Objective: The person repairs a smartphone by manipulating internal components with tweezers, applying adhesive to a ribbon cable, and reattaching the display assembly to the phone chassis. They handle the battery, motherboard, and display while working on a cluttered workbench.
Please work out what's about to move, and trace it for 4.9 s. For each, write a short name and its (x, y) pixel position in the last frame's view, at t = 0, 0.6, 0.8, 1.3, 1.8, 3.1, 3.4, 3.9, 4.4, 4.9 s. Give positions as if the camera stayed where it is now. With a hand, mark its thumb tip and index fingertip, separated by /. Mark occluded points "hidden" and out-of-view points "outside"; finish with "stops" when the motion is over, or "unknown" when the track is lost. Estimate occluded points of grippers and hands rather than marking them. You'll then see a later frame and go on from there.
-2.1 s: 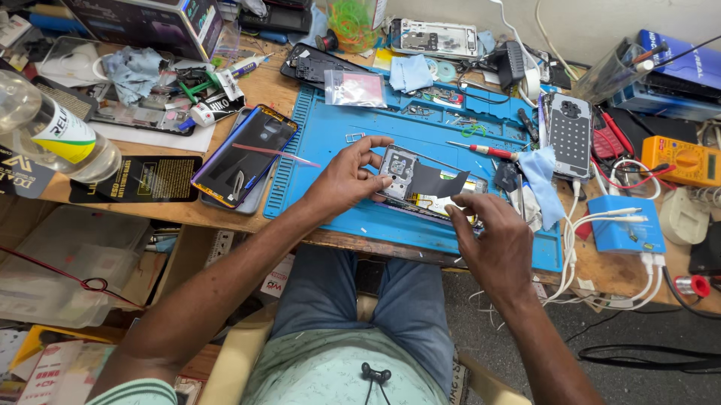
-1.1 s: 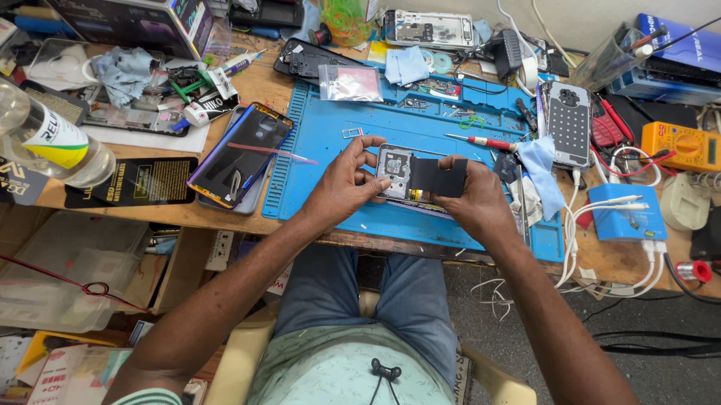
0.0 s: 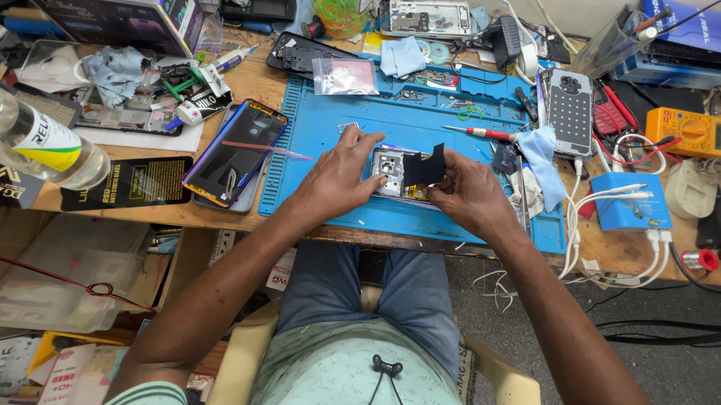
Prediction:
left hand: (383, 177)/(382, 134) (385, 200)/(405, 191) (388, 200)/(408, 189) (405, 231)/(419, 198) (386, 188)/(398, 169) (383, 197)/(412, 183) (385, 196)/(412, 181) (383, 196)/(414, 187) (382, 196)/(410, 133) (377, 193)/(400, 129)
right hand: (424, 191)/(426, 167) (424, 194)/(429, 162) (423, 194)/(427, 165) (424, 192)/(428, 161) (428, 190)/(427, 168) (429, 189)/(429, 168) (429, 189)/(430, 170) (430, 189)/(431, 170) (449, 217)/(453, 159) (465, 212)/(464, 156)

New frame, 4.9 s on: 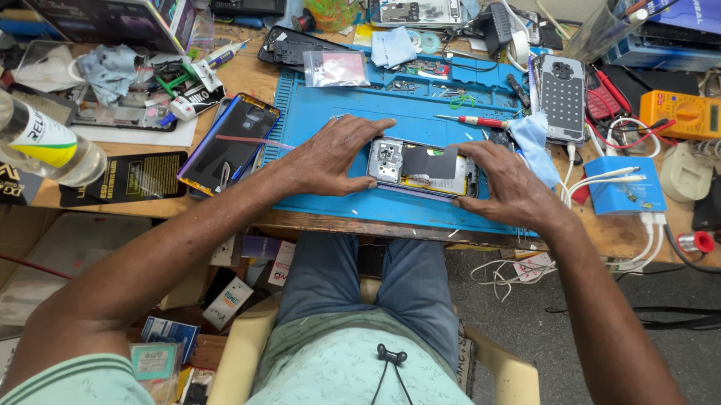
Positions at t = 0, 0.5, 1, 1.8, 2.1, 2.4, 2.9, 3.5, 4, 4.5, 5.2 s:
opened smartphone with black flap: (421, 169) (425, 163) (422, 160) (412, 165) (432, 181) (432, 183) (420, 177) (419, 171) (419, 164) stops
left hand: (370, 187)/(391, 122) (382, 207)/(373, 176) (412, 182)/(381, 130) (386, 160)/(400, 144) (397, 164)/(414, 147) (393, 162)/(412, 147) (363, 153)/(409, 135) (376, 155)/(384, 124) (379, 153)/(383, 123) (385, 151)/(385, 120) (363, 151)/(389, 120)
right hand: (457, 204)/(455, 148) (459, 207)/(457, 149) (449, 220)/(456, 167) (431, 229)/(458, 161) (455, 131)/(451, 122) (434, 133)/(431, 130) (411, 182)/(419, 131) (416, 204)/(418, 137) (405, 196)/(411, 167) (412, 185)/(414, 172) (415, 208)/(422, 150)

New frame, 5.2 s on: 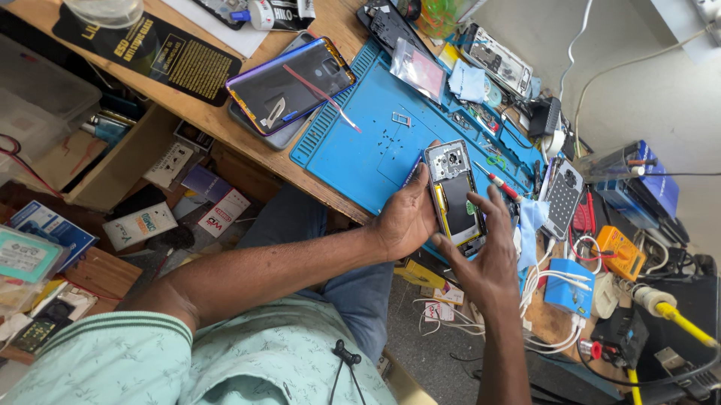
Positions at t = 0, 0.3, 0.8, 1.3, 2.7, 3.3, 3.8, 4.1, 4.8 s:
opened smartphone with black flap: (456, 198) (460, 198) (464, 200) (464, 205) (461, 221) (470, 177) (505, 177) (560, 250) (539, 234)
left hand: (419, 164)/(447, 150) (416, 161)/(457, 153) (427, 165)/(455, 152) (435, 170)/(458, 152) (462, 174)/(469, 189) (407, 215)/(403, 215) unknown
right hand: (436, 238)/(472, 194) (445, 244)/(480, 195) (442, 248)/(481, 200) (487, 225)/(504, 203) (490, 217)/(487, 213) (479, 238)/(470, 235) (479, 245)/(499, 224) (560, 267)/(578, 250) (544, 243)/(570, 223)

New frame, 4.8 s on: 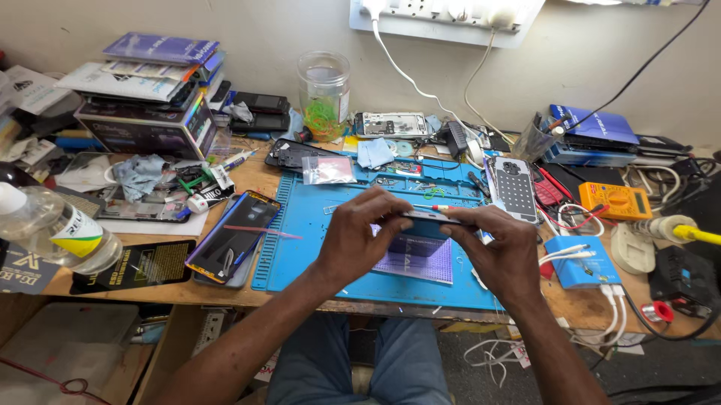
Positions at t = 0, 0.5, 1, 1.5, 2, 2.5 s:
opened smartphone with black flap: (426, 227) (408, 233) (423, 235) (418, 231) (439, 233) (440, 231)
left hand: (404, 221)/(404, 208) (379, 231)/(378, 214) (410, 229)/(410, 220) (406, 223)/(407, 215) (416, 223)/(422, 216) (427, 225)/(429, 214)
right hand: (442, 230)/(446, 205) (427, 238)/(426, 222) (429, 235)/(432, 221) (422, 230)/(424, 215) (440, 232)/(441, 217) (451, 232)/(453, 217)

